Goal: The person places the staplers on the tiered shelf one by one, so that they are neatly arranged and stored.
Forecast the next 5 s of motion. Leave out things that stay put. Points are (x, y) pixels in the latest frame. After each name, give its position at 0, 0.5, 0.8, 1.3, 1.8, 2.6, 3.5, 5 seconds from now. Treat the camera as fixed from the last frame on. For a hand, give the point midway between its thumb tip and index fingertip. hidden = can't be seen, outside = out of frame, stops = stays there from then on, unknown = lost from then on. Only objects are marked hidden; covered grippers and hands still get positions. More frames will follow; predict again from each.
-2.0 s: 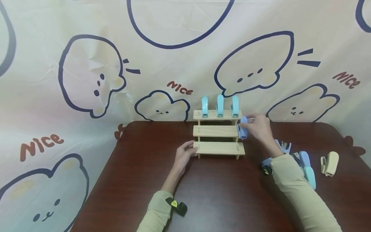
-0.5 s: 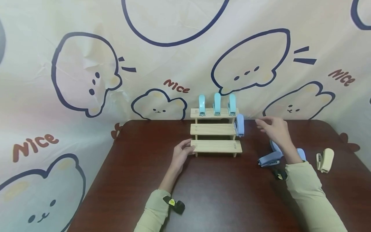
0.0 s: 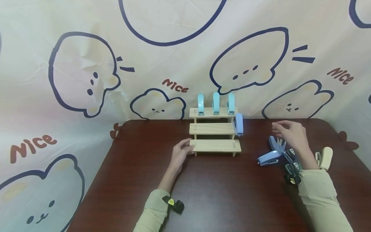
periwinkle blue stapler: (277, 145) (277, 145) (277, 145) (271, 145) (265, 143) (269, 138) (267, 139) (259, 114)
right hand: (269, 124) (274, 131) (275, 133) (269, 135) (263, 138) (268, 133) (266, 134) (259, 108)

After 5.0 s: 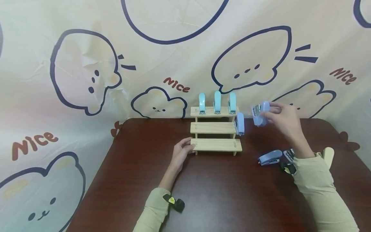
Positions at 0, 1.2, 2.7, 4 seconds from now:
periwinkle blue stapler: (261, 114) (228, 122) (222, 124) (222, 123)
right hand: (260, 107) (226, 117) (218, 119) (259, 143)

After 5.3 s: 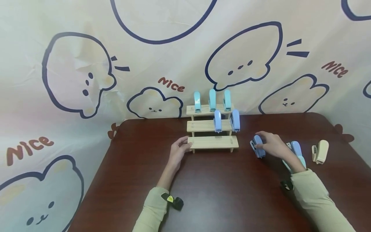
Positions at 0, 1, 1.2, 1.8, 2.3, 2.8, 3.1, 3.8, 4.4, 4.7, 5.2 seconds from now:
periwinkle blue stapler: (258, 146) (258, 141) (259, 139) (260, 129) (257, 123) (253, 118) (248, 115) (233, 109) (224, 111) (220, 112) (211, 117)
right hand: (252, 140) (255, 134) (256, 132) (258, 122) (256, 115) (251, 110) (246, 107) (231, 102) (221, 103) (217, 105) (208, 109)

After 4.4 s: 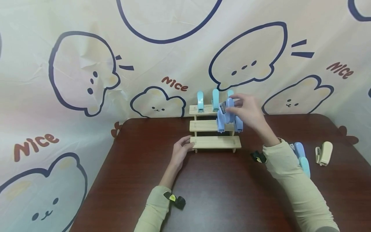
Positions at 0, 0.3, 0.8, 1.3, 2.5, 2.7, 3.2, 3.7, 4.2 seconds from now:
periwinkle blue stapler: (227, 111) (223, 112) (214, 116) (208, 120) (204, 122) stops
right hand: (225, 103) (220, 105) (211, 109) (204, 112) (198, 115) (198, 116) (197, 116) (203, 112) (234, 114)

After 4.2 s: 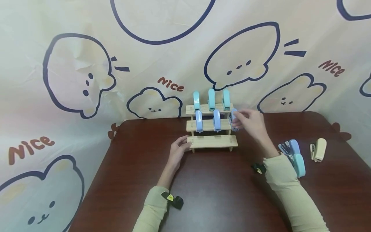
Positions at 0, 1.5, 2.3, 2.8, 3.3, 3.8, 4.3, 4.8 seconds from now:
periwinkle blue stapler: (290, 148) (290, 148) (290, 148) (290, 148) (290, 147) (289, 144) (286, 134) (275, 131)
right hand: (229, 113) (282, 120) (289, 128) (287, 139) (285, 144) (288, 137) (287, 127) (276, 122)

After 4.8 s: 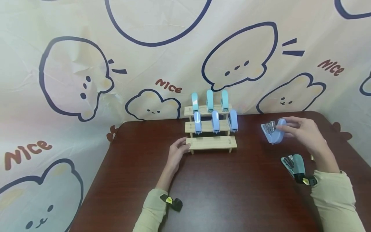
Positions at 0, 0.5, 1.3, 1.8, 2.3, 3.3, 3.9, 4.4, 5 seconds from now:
periwinkle blue stapler: (274, 132) (258, 136) (239, 142) (233, 143) (231, 142) (230, 142) (229, 142) (226, 140) (226, 139)
right hand: (275, 123) (257, 127) (237, 135) (230, 137) (228, 136) (227, 137) (226, 137) (223, 135) (232, 128)

